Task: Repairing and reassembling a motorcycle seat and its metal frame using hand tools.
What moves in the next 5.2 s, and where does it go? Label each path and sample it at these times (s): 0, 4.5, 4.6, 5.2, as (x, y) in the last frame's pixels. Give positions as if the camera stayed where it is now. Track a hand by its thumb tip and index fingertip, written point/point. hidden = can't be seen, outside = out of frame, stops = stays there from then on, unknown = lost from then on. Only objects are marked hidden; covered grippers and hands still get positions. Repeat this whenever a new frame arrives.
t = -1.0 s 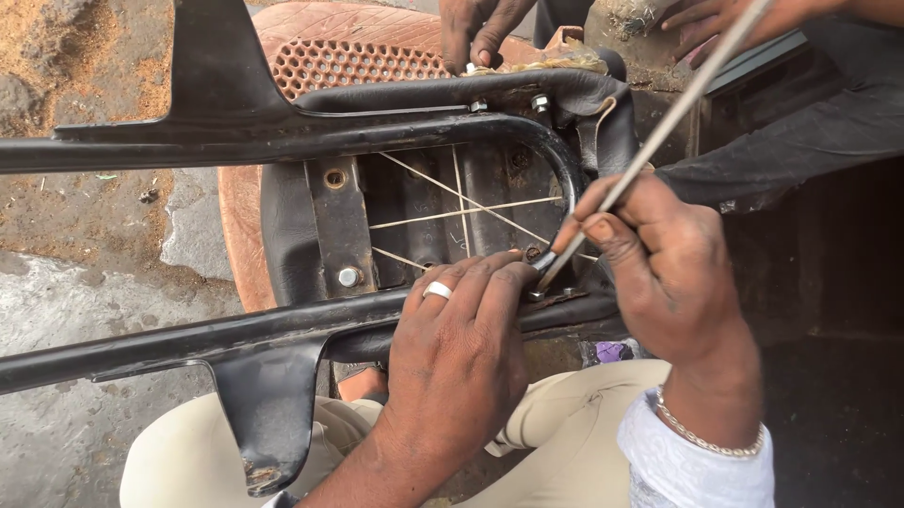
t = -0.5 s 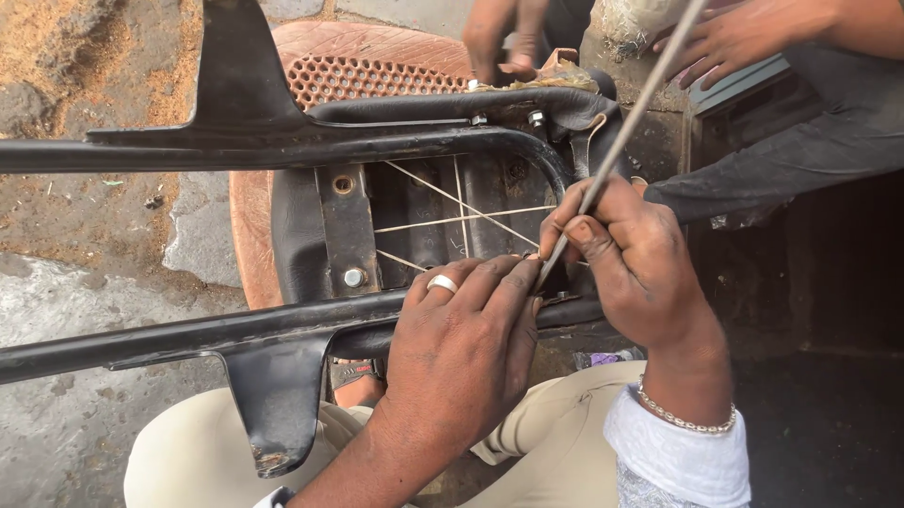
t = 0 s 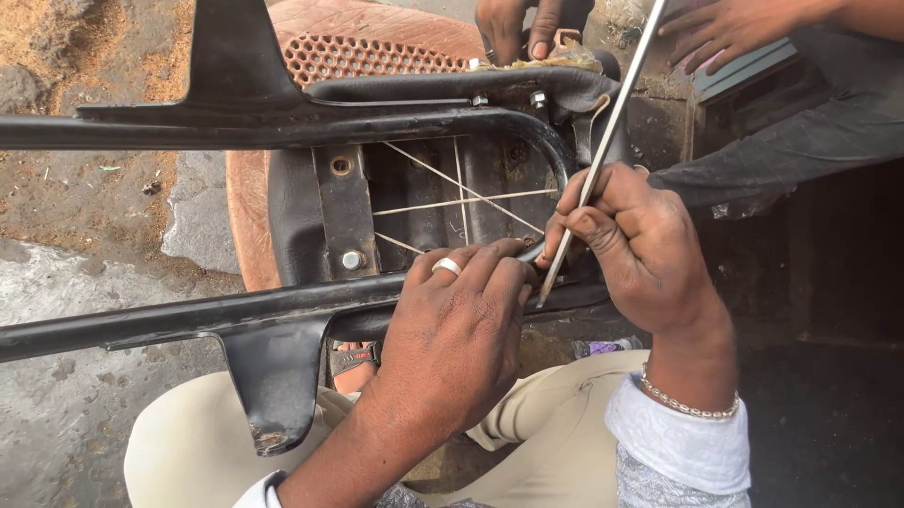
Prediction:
long thin metal rod: (610, 134) (678, 472) (678, 472) hidden
silver ring spanner: hidden (587, 406) (616, 407) (617, 244)
left hand: (513, 303)/(513, 276) (392, 128)/(398, 122) (394, 125)/(401, 119) (435, 122)/(440, 105)
right hand: (574, 214)/(564, 213) (599, 389)/(598, 383) (638, 375)/(636, 365) (631, 226)/(609, 209)

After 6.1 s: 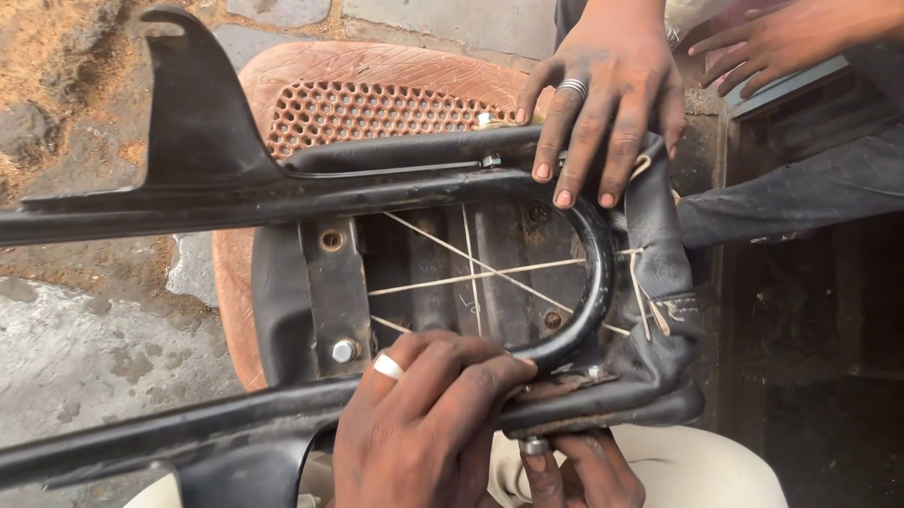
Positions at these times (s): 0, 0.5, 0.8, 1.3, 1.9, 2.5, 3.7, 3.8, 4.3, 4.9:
silver ring spanner: (535, 447) (547, 459) (550, 463) (550, 461) (546, 449) (541, 455) (550, 470) (552, 467) (556, 472) (561, 470)
left hand: (502, 394)/(516, 364) (508, 390)/(508, 368) (508, 394)/(507, 363) (512, 388)/(504, 363) (491, 380)/(491, 350) (485, 416)/(504, 386) (502, 398)/(503, 376) (499, 406)/(505, 380) (490, 421)/(505, 393) (524, 443)/(528, 405)
right hand: (540, 447)/(546, 427) (548, 445)/(555, 429) (550, 458)/(565, 449) (549, 448)/(556, 433) (539, 433)/(556, 425) (546, 455)/(566, 436) (551, 473)/(572, 433) (554, 472)/(573, 435) (563, 471)/(585, 445) (566, 473)/(583, 433)

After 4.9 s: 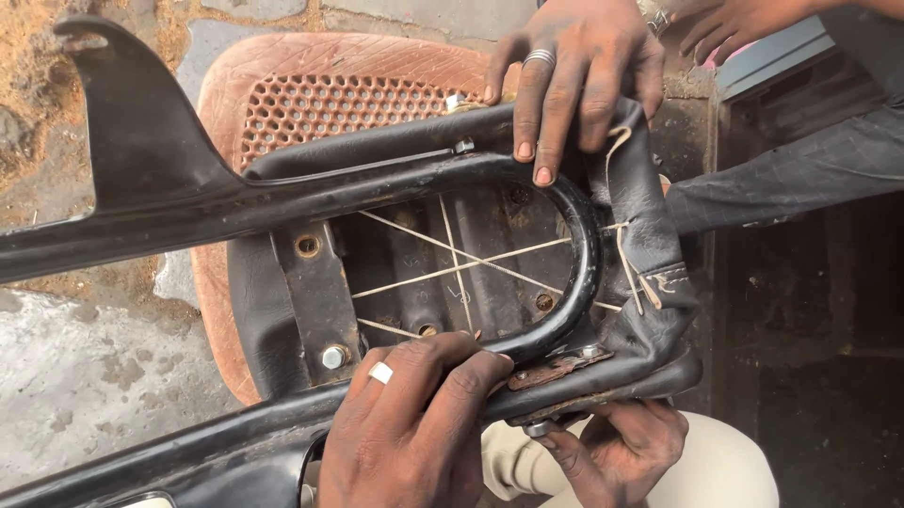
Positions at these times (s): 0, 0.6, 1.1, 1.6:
left hand: (493, 397)/(496, 360) (525, 397)/(538, 362) (532, 391)/(548, 365) (542, 386)/(544, 364)
right hand: (544, 429)/(565, 393) (559, 439)/(579, 389) (556, 431)/(572, 389) (557, 429)/(567, 391)

